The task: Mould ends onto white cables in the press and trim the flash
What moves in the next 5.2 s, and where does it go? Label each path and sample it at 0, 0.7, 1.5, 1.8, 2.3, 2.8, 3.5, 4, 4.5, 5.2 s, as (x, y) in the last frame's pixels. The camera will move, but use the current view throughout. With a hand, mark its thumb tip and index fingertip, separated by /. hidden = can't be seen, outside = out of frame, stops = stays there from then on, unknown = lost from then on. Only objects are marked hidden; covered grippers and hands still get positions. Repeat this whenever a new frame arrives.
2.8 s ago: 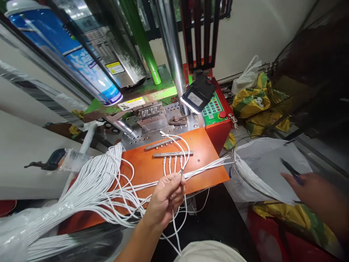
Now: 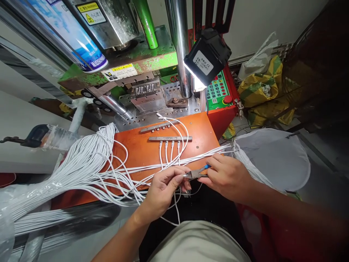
blue-handled flush cutters: (198, 173) (198, 172) (201, 174) (202, 156) (195, 169) (198, 168) (197, 169) (196, 165) (196, 167) (212, 146)
white cable with moulded plug: (183, 176) (184, 174) (185, 174) (194, 187) (180, 168) (180, 168) (182, 167) (183, 165) (184, 164) (221, 200)
left hand: (185, 175)/(190, 182) (183, 174)/(190, 178) (187, 174)/(189, 177) (189, 180)/(192, 185) (181, 170)/(184, 171) (182, 171)/(183, 169) (185, 171)/(186, 169) (185, 169)/(184, 166) (185, 169)/(185, 166) (225, 208)/(224, 205)
right hand: (200, 178)/(211, 179) (199, 176)/(210, 178) (195, 179)/(195, 180) (191, 166)/(198, 175) (194, 174)/(204, 179) (199, 172)/(209, 180) (196, 173)/(208, 179) (195, 170)/(206, 176) (197, 171)/(206, 178) (205, 149)/(212, 157)

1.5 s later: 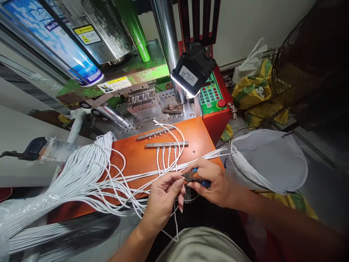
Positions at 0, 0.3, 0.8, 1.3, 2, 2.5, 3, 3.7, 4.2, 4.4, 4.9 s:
blue-handled flush cutters: (196, 179) (197, 161) (191, 174) (195, 172) (193, 174) (192, 170) (192, 172) (207, 150) (174, 126) (171, 135) (155, 126)
white cable with moulded plug: (181, 180) (189, 193) (175, 174) (176, 174) (178, 173) (178, 171) (179, 169) (218, 204) hidden hidden hidden
white cable with moulded plug: (163, 124) (163, 124) (163, 124) (163, 124) (163, 124) (163, 124) (163, 124) (163, 124) (163, 124) (158, 125) (146, 127)
left hand: (184, 179)/(186, 182) (185, 185)/(189, 191) (177, 176)/(181, 176) (178, 177)/(180, 175) (181, 176)/(182, 174) (181, 175)/(181, 171) (181, 174)/(182, 171) (222, 212)/(222, 209) (161, 129)/(162, 135) (154, 114)/(157, 125) (132, 119)/(142, 120)
right hand: (191, 185)/(191, 185) (187, 171)/(194, 180) (190, 179)/(200, 183) (195, 177)/(206, 184) (192, 178)/(205, 184) (191, 175)/(203, 180) (193, 176)/(203, 183) (201, 154)/(208, 161) (175, 129)/(178, 133) (171, 136)/(175, 142) (153, 128)/(165, 138)

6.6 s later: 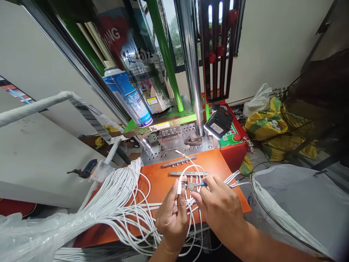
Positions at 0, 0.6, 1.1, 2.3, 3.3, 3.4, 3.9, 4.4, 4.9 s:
blue-handled flush cutters: (196, 186) (198, 186) (203, 185) (213, 194) (210, 193) (211, 194) (214, 199) (220, 196) (220, 196)
white cable with moulded plug: (180, 185) (182, 186) (185, 187) (193, 188) (192, 189) (193, 189) (198, 188) (200, 191) (202, 194)
left hand: (181, 193)/(177, 181) (184, 193)/(181, 181) (186, 188)/(190, 184) (195, 186)/(202, 194) (194, 187)/(200, 202) (196, 187)/(201, 203) (200, 187)/(206, 197) (205, 189)/(209, 203) (205, 187)/(205, 203)
right hand: (194, 189)/(201, 200) (197, 189)/(208, 199) (202, 189)/(214, 197) (212, 199)/(221, 208) (210, 197)/(219, 207) (210, 198)/(220, 210) (217, 200)/(225, 218) (220, 202)/(230, 205) (220, 202)/(230, 208)

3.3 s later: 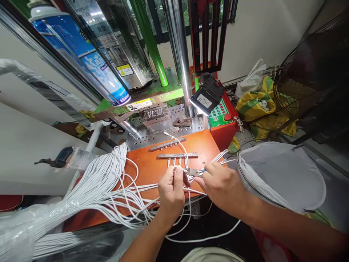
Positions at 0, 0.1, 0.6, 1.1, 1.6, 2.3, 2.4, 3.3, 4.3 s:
blue-handled flush cutters: (197, 172) (198, 173) (201, 178) (207, 174) (207, 174) (203, 176) (202, 177) (202, 179) (211, 194)
white cable with moulded plug: (181, 170) (181, 169) (186, 169) (189, 172) (190, 173) (187, 172) (187, 171) (186, 172) (192, 176)
left hand: (180, 168)/(187, 182) (182, 168)/(187, 182) (186, 168)/(193, 177) (191, 169)/(195, 182) (191, 168)/(192, 182) (186, 170)/(192, 180) (186, 170)/(192, 178) (185, 167)/(188, 182) (192, 169)/(190, 187)
right hand: (197, 176)/(206, 184) (197, 177)/(207, 186) (204, 179)/(211, 193) (207, 179)/(216, 181) (207, 179)/(216, 184) (203, 181)/(209, 190) (202, 181)/(209, 191) (203, 181)/(211, 194) (205, 181)/(223, 207)

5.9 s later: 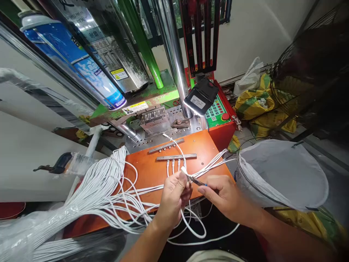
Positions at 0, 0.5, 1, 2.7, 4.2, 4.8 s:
blue-handled flush cutters: (201, 184) (206, 197) (205, 194) (279, 179) (241, 172) (249, 168)
white cable with moulded plug: (185, 173) (189, 179) (189, 175) (219, 177) (222, 183) (227, 185)
left hand: (185, 171)/(185, 189) (189, 176)/(185, 196) (189, 172)/(186, 193) (222, 176)/(221, 186) (221, 182)/(223, 193) (222, 194)/(226, 200)
right hand: (198, 186)/(215, 200) (204, 189)/(211, 215) (203, 187)/(209, 214) (278, 186)/(285, 196) (230, 174)/(232, 180) (234, 170)/(233, 177)

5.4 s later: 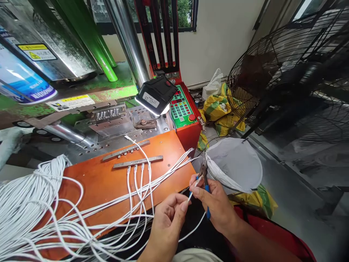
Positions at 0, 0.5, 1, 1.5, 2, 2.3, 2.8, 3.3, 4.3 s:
blue-handled flush cutters: (206, 182) (236, 165) (155, 152) (127, 146) (122, 152) (131, 145) (134, 145) (133, 147) (131, 158)
white cable with moulded plug: (131, 140) (131, 140) (122, 136) (108, 145) (110, 149) (108, 145) (113, 143) (116, 143) (114, 149)
left hand: (188, 200)/(191, 207) (130, 150)/(130, 161) (124, 127)/(125, 139) (110, 144)/(114, 151) (105, 144)/(116, 151) (104, 141)/(113, 145) (113, 148)/(114, 141) (116, 153)/(113, 141) (110, 147)/(117, 158)
right hand: (191, 188)/(194, 193) (227, 168)/(226, 166) (155, 153)/(163, 168) (124, 152)/(135, 160) (121, 149)/(140, 165) (126, 150)/(139, 159) (129, 149)/(138, 155) (131, 149)/(141, 158) (125, 150)/(145, 165)

